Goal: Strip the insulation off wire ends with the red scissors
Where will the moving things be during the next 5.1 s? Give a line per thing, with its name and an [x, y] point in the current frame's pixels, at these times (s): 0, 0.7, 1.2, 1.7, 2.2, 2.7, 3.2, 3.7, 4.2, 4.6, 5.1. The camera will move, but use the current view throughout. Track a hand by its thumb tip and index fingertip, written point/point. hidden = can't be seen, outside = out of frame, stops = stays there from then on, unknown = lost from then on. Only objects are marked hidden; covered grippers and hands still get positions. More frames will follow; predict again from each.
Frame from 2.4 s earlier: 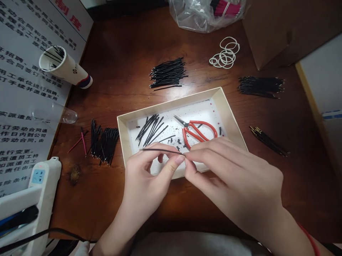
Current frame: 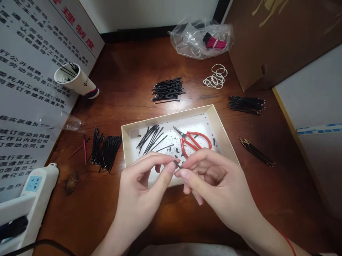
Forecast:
red-handled scissors: [191, 141] [191, 141] [191, 141] [191, 141] [191, 141] [191, 141] [191, 141] [201, 136] [190, 183] [189, 184] [193, 185]
short black wire: [179, 166] [181, 167] [177, 170] [192, 183] [186, 187] [188, 186] [172, 176] [163, 167] [160, 166] stops
left hand: [173, 163]/[179, 166] [173, 166]/[179, 170] [172, 167]/[178, 170] [170, 171]/[176, 174] [173, 172]/[176, 182] [173, 170]/[177, 177] [166, 152]/[163, 158] [165, 150]/[166, 153] [161, 154]/[166, 154] [161, 153]/[165, 155] [163, 158]/[167, 162]
right hand: [177, 170]/[183, 171] [188, 172]/[175, 183] [188, 186]/[168, 179] [188, 173]/[178, 186] [184, 170]/[176, 176] [183, 171]/[180, 180] [188, 153]/[187, 158] [195, 143]/[201, 138] [175, 202]/[185, 190] [173, 202]/[187, 192] [177, 198]/[188, 195]

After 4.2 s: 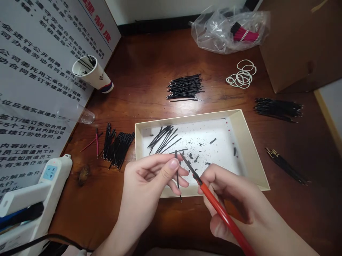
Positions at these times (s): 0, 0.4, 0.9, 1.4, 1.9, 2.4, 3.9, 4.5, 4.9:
red-handled scissors: [213, 199] [211, 200] [215, 201] [219, 204] [218, 203] [214, 204] [238, 201] [223, 215] [225, 193]
short black wire: [178, 175] [178, 176] [177, 177] [176, 179] [178, 180] [178, 178] [175, 179] [179, 185] [178, 185]
left hand: [179, 160]/[186, 162] [179, 159]/[185, 164] [181, 165]/[188, 172] [176, 161]/[183, 168] [179, 163]/[186, 168] [176, 164]/[185, 173] [176, 162]/[179, 170] [180, 167]/[186, 174] [178, 165]/[183, 169]
right hand: [194, 220]/[206, 207] [192, 219]/[209, 209] [195, 214]/[210, 213] [229, 206]/[209, 208] [233, 215]/[209, 209] [189, 234]/[198, 204] [221, 220]/[228, 199] [206, 243]/[216, 212] [197, 187]/[215, 187]

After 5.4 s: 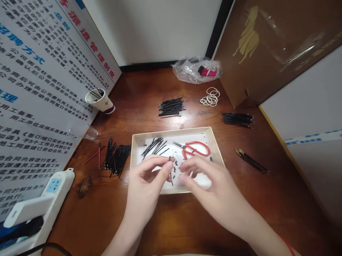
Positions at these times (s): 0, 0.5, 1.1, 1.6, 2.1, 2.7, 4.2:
short black wire: [171, 173] [176, 183] [180, 196] [186, 203] [191, 189] [182, 173] [186, 182]
left hand: [175, 164]/[176, 164] [174, 168]/[175, 172] [172, 165]/[175, 174] [179, 176]/[184, 188] [182, 173]/[186, 186] [175, 165]/[176, 176] [181, 172]/[182, 187]
right hand: [178, 172]/[179, 175] [174, 187]/[179, 200] [172, 193]/[182, 206] [180, 179]/[183, 184] [178, 179]/[188, 183] [181, 172]/[183, 178] [185, 183]/[187, 190]

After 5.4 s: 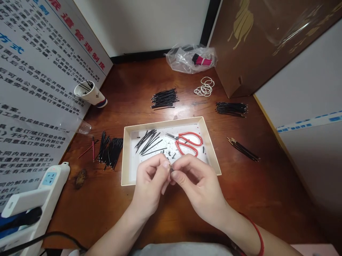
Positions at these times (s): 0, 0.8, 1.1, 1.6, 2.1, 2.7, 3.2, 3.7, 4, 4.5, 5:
short black wire: [171, 168] [160, 165] [162, 164] [166, 153] [170, 148] [164, 155] [167, 152] [128, 149] [165, 152] [169, 149] [182, 149]
left hand: [169, 158]/[165, 183] [170, 173]/[173, 189] [174, 172]/[176, 187] [167, 159]/[171, 169] [178, 162]/[173, 171] [177, 161]/[169, 181] [174, 162]/[170, 183] [129, 147]/[139, 165] [168, 156]/[167, 177] [178, 162]/[169, 179] [175, 166]/[179, 166]
right hand: [169, 170]/[174, 178] [178, 176]/[182, 189] [181, 174]/[189, 195] [184, 161]/[187, 179] [185, 165]/[182, 180] [180, 168]/[182, 178] [181, 174]/[179, 185] [185, 178]/[199, 196] [175, 170]/[178, 184] [180, 165]/[183, 190] [179, 168]/[195, 193]

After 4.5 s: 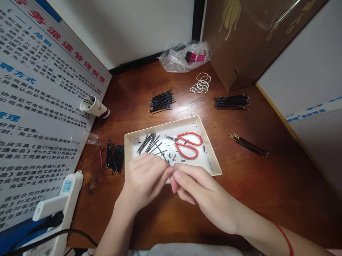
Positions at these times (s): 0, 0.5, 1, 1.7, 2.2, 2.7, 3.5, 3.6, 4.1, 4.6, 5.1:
short black wire: [161, 153] [175, 152] [172, 160] [161, 154] [166, 168] [171, 148] [171, 147] [175, 148] [164, 149] [184, 168] [179, 157]
left hand: [171, 165]/[164, 182] [169, 169]/[174, 169] [178, 182]/[166, 188] [169, 167]/[170, 181] [116, 144]/[120, 155] [166, 160]/[171, 158] [172, 165]/[176, 171] [173, 165]/[177, 171] [176, 160]/[170, 171] [183, 172]/[180, 189] [177, 171]/[182, 173]
right hand: [172, 168]/[177, 192] [171, 171]/[188, 195] [169, 180]/[190, 200] [172, 173]/[188, 195] [178, 186]/[200, 218] [174, 168]/[184, 195] [174, 169]/[185, 197] [173, 169]/[187, 197] [172, 177]/[182, 200] [178, 153]/[188, 167] [169, 150]/[181, 159]

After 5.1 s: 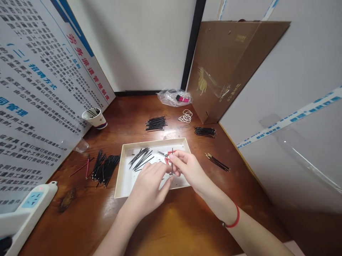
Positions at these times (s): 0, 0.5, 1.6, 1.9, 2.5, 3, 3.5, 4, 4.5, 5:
short black wire: [172, 162] [173, 160] [155, 157] [156, 159] [160, 156] [159, 156] [163, 166] [164, 154] [161, 159] [161, 165]
left hand: [169, 175]/[173, 177] [172, 168]/[174, 174] [161, 164]/[160, 174] [164, 166]/[162, 176] [164, 161]/[167, 170] [164, 166]/[164, 178] [149, 164]/[149, 176] [168, 156]/[166, 157] [166, 160]/[163, 163] [168, 163]/[162, 168]
right hand: [167, 154]/[173, 164] [166, 151]/[173, 160] [164, 166]/[171, 181] [164, 168]/[173, 179] [169, 166]/[175, 178] [167, 170]/[174, 183] [169, 182]/[178, 189] [171, 167]/[175, 185] [166, 174]/[167, 178] [168, 175]/[168, 183]

